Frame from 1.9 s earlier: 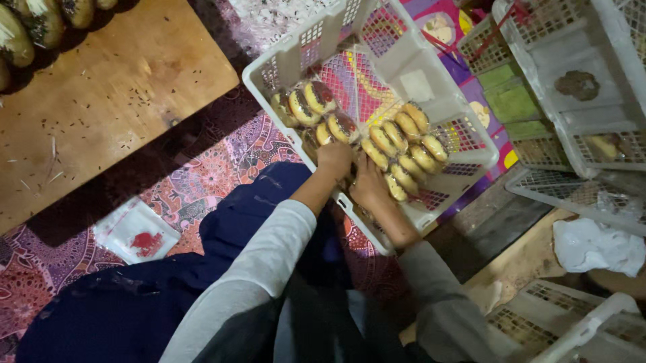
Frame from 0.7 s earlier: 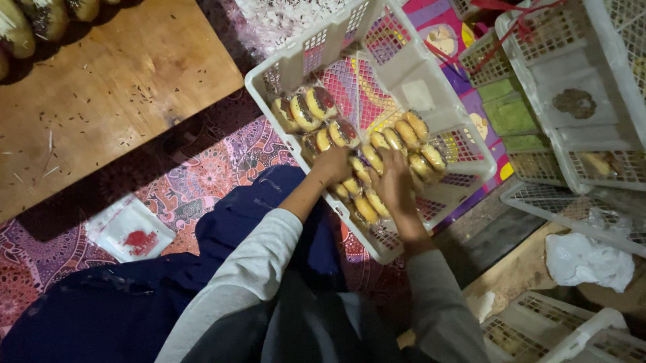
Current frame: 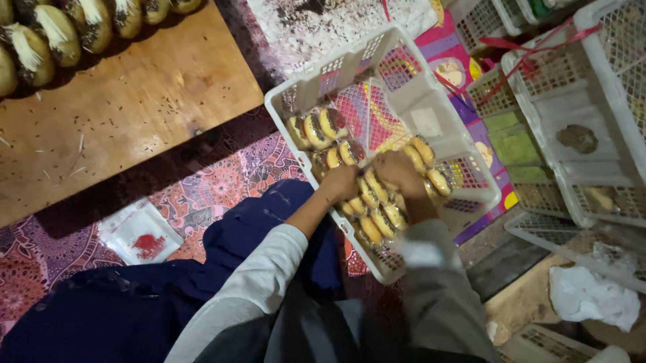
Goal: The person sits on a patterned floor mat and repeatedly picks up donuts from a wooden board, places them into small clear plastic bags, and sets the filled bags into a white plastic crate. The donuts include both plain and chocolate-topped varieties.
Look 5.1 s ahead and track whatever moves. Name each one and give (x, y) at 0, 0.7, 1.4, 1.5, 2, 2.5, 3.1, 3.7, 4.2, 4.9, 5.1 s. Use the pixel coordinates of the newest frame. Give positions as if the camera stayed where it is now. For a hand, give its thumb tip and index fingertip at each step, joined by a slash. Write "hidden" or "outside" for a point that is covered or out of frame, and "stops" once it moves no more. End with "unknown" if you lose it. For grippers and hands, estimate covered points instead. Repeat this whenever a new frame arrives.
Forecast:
left hand: (354, 186)/(353, 178) (198, 226)/(200, 221) (131, 263)/(131, 263) (107, 258)/(103, 254) (96, 260)/(92, 258) (32, 282)/(25, 276) outside outside outside outside outside
right hand: (371, 164)/(377, 165) (387, 152)/(392, 139) (315, 159)/(314, 159) (321, 161)/(325, 151) (97, 249)/(102, 221) (32, 273)/(35, 264) outside outside outside outside outside

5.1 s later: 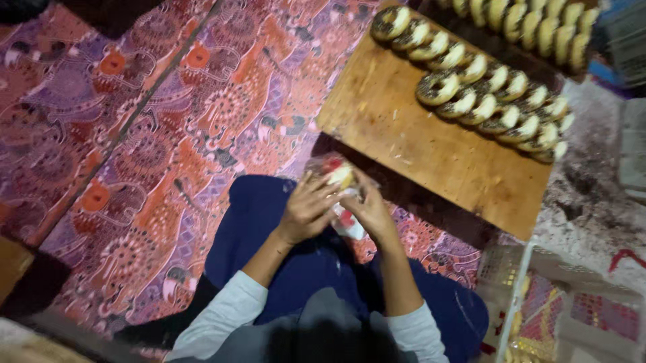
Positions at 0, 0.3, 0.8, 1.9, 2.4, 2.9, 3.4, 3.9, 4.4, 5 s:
donut with chocolate sprinkles and white topping: (334, 173) (278, 218) (278, 219) (285, 218) (380, 212) (395, 214) stops
small clear plastic bag with red logo: (336, 173) (277, 213) (272, 217) (286, 217) (380, 212) (395, 214) stops
small clear plastic bag with red logo: hidden hidden hidden hidden hidden (360, 197) (320, 169) (341, 194) (352, 195) (367, 195)
left hand: (335, 208)/(342, 195) (266, 202)/(273, 198) (271, 209)/(274, 203) (262, 211)/(259, 227) (351, 196)/(349, 179) (358, 193)/(350, 169) (318, 165)/(304, 154) (331, 182)/(333, 181) (338, 183)/(338, 183) (368, 185)/(371, 178)
right hand: (338, 196)/(348, 165) (287, 218)/(288, 215) (293, 195)/(293, 181) (310, 209)/(314, 217) (398, 208)/(394, 211) (364, 193)/(364, 190) (399, 206)/(424, 195) (355, 190)/(374, 166) (372, 192)/(384, 179) (376, 195)/(373, 180)

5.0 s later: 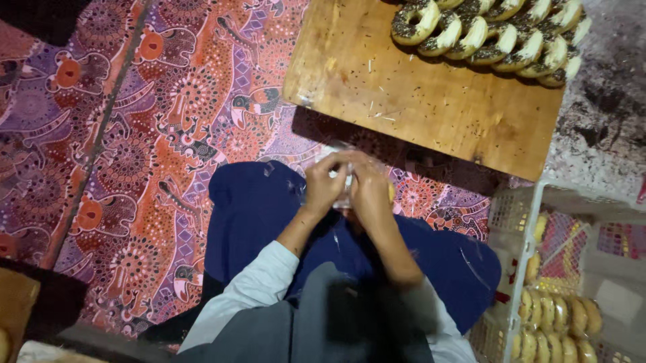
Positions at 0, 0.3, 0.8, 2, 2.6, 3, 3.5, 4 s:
donut with chocolate sprinkles and white topping: (415, 22) (415, 22) (407, 18) (347, 137) (370, 164) (359, 184) (385, 166) (364, 140)
small clear plastic bag with red logo: (346, 173) (347, 143) (311, 86) (317, 108) (326, 113) (339, 119) (352, 132) (364, 127)
left hand: (345, 162)/(347, 155) (334, 120)/(341, 107) (284, 72)/(301, 65) (289, 103)/(308, 89) (304, 104)/(316, 101) (322, 112)/(326, 106) (332, 123)/(333, 121) (356, 132)/(367, 121)
right hand: (355, 171)/(350, 157) (336, 158)/(336, 134) (401, 49)/outside (340, 152)/(368, 119) (366, 180)/(389, 147) (358, 200)/(374, 160) (373, 179)/(398, 150) (357, 156)/(385, 127)

